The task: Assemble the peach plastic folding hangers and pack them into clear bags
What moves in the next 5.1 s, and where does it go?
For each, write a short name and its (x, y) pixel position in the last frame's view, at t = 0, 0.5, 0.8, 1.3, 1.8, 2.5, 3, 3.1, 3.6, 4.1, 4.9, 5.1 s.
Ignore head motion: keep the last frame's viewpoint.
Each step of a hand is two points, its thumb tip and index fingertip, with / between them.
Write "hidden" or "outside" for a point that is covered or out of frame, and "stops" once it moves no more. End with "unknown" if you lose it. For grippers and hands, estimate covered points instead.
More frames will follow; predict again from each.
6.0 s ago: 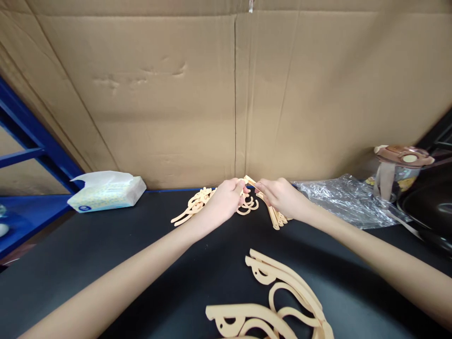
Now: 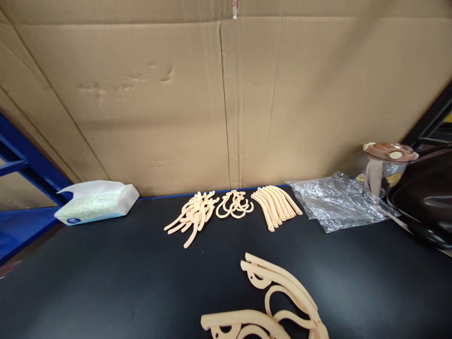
peach folding hanger: (291, 284) (291, 284) (297, 276) (304, 226) (299, 210) (223, 188) (229, 189) (231, 188) (240, 203) (275, 223) (248, 189) (251, 191)
peach hanger arm: hidden hidden hidden hidden hidden hidden hidden (253, 186) (288, 188) (289, 198) hidden hidden

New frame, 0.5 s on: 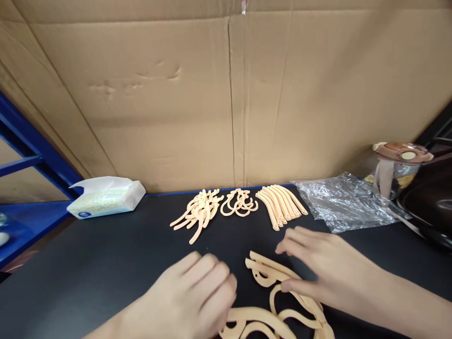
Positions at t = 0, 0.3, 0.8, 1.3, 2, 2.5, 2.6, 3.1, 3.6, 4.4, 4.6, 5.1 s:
peach folding hanger: (294, 281) (302, 277) (309, 227) (304, 211) (228, 187) (234, 188) (236, 187) (244, 202) (280, 222) (253, 188) (256, 190) (257, 181)
peach hanger arm: hidden hidden hidden hidden hidden hidden (259, 185) (293, 188) (294, 198) hidden hidden hidden
left hand: (220, 303)/(223, 289) (250, 243)/(241, 257) (246, 179)/(242, 195) (228, 189)/(226, 203) (234, 193)/(237, 191) (239, 214)/(250, 203) (241, 212)/(248, 202) (255, 215)/(244, 211) (279, 227)/(275, 213) (243, 172)/(242, 183) (240, 174)/(238, 185) (243, 184)/(238, 202)
right hand: (288, 278)/(285, 260) (277, 249)/(285, 259) (268, 184)/(263, 185) (259, 175)/(256, 185) (261, 184)/(267, 174) (258, 191)/(251, 189) (261, 185)/(255, 187) (290, 190)/(299, 197) (288, 193)/(287, 193) (258, 173)/(250, 190) (256, 185)/(255, 185) (270, 186)/(260, 185)

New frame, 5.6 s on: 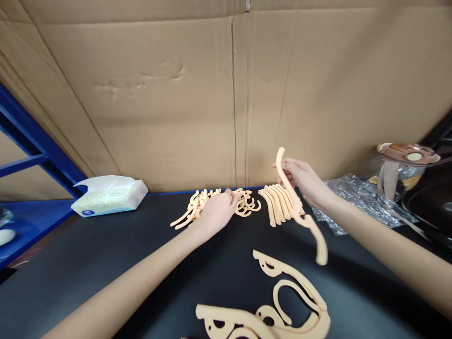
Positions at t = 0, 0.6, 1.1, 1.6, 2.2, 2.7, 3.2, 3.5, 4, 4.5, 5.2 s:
peach folding hanger: (297, 202) (255, 182) (262, 204) (277, 184) hidden hidden hidden hidden hidden hidden hidden
peach folding hanger: (302, 295) (302, 295) (302, 295) (302, 295) (302, 290) (297, 284) (290, 273) stops
left hand: (239, 192)/(235, 203) (240, 183)/(243, 192) (250, 198)/(252, 208) (210, 188)/(207, 189) (266, 258)/(267, 247) (265, 231)/(266, 237) (263, 224)/(262, 220) (268, 218)/(264, 208) (275, 211)/(273, 211) stops
right hand: (280, 164)/(275, 168) (266, 183)/(266, 184) (258, 196)/(261, 211) (270, 179)/(267, 179) (279, 210)/(267, 212) (279, 206)/(273, 214) (268, 214)/(262, 208) (282, 194)/(279, 187) (277, 217)/(267, 195) (287, 187)/(278, 187) (281, 190)/(278, 185)

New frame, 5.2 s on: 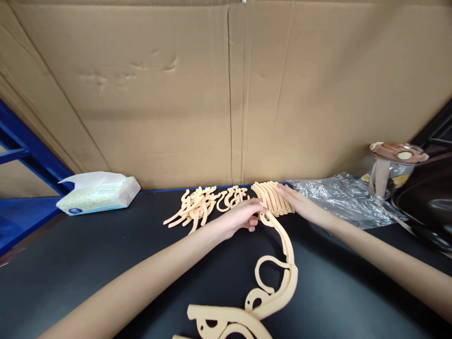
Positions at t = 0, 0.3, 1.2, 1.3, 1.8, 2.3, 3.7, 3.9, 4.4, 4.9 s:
peach folding hanger: (284, 267) (270, 245) (319, 206) (303, 198) (225, 191) (217, 206) (219, 220) (221, 220) (243, 207) (252, 185)
left hand: (269, 211)/(267, 206) (268, 182)/(267, 193) (214, 188)/(207, 201) (207, 183)/(203, 188) (226, 192)/(217, 192) (232, 191)/(232, 204) (230, 186)/(224, 205) (231, 187)/(224, 209) (236, 185)/(233, 196) (243, 182)/(233, 201)
right hand: (277, 187)/(274, 183) (269, 194)/(262, 186) (275, 162)/(272, 169) (278, 160)/(274, 163) (256, 188)/(262, 181) (256, 186)/(248, 184) (286, 189)/(283, 183) (285, 189)/(281, 182) (251, 187)/(249, 197) (268, 182)/(262, 183)

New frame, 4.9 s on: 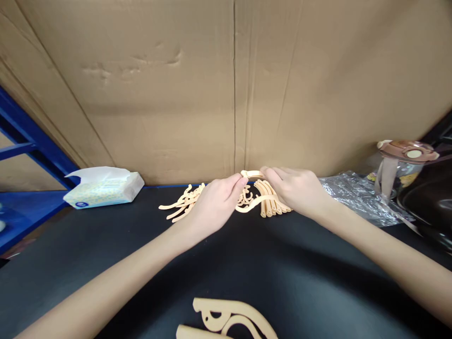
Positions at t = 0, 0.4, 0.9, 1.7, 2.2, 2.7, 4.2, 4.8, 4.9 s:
peach folding hanger: (257, 181) (289, 177) (269, 167) (254, 179) (253, 185) (258, 199) (293, 189) (305, 168) (302, 172)
peach folding hanger: (237, 315) (237, 315) (237, 315) (237, 315) (237, 315) (237, 315) (246, 308) (239, 260) (244, 248)
peach hanger hook: (249, 202) (241, 170) hidden hidden hidden hidden hidden hidden hidden
left hand: (247, 177)/(237, 196) (242, 175)/(239, 186) (253, 182)/(249, 195) (232, 175)/(226, 190) (235, 179)/(229, 193) unknown
right hand: (272, 179)/(265, 179) (275, 172)/(275, 179) (279, 162)/(289, 162) (259, 178)/(261, 194) (260, 187)/(268, 202) (263, 199)/(257, 198) (293, 188)/(296, 193) (303, 169)/(297, 170) (303, 174)/(299, 173)

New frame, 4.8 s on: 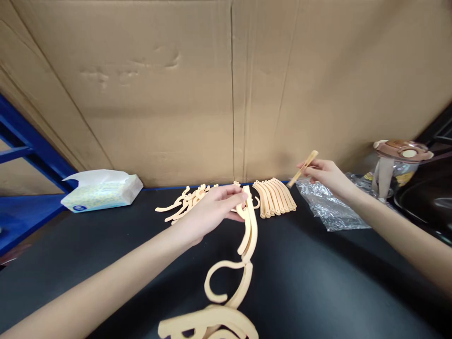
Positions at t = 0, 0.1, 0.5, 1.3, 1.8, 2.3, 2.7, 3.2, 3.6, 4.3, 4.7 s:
peach folding hanger: (303, 169) (300, 173) (290, 194) hidden hidden hidden hidden hidden hidden hidden hidden
peach folding hanger: (239, 262) (244, 250) (273, 230) (275, 234) (312, 212) (244, 175) (234, 197) (238, 207) (241, 217) (269, 173) (263, 180)
small peach hanger extension: hidden hidden hidden (233, 212) (203, 195) hidden hidden hidden hidden hidden hidden
peach hanger arm: hidden hidden hidden hidden hidden hidden hidden (273, 195) (280, 190) (292, 195) hidden
left hand: (251, 194)/(249, 206) (258, 182)/(256, 195) (256, 162)/(256, 172) (251, 184)/(247, 201) (213, 176)/(212, 184) (241, 201)/(247, 204) (241, 204)/(245, 198) unknown
right hand: (301, 170)/(295, 170) (301, 175)/(297, 174) (299, 189)/(289, 193) (261, 195)/(256, 197) (266, 177)/(266, 185) (276, 174)/(288, 168) (262, 191)/(257, 189) (267, 186)/(264, 196) (267, 180)/(270, 185) (265, 171)/(262, 173) (267, 180)/(265, 183)

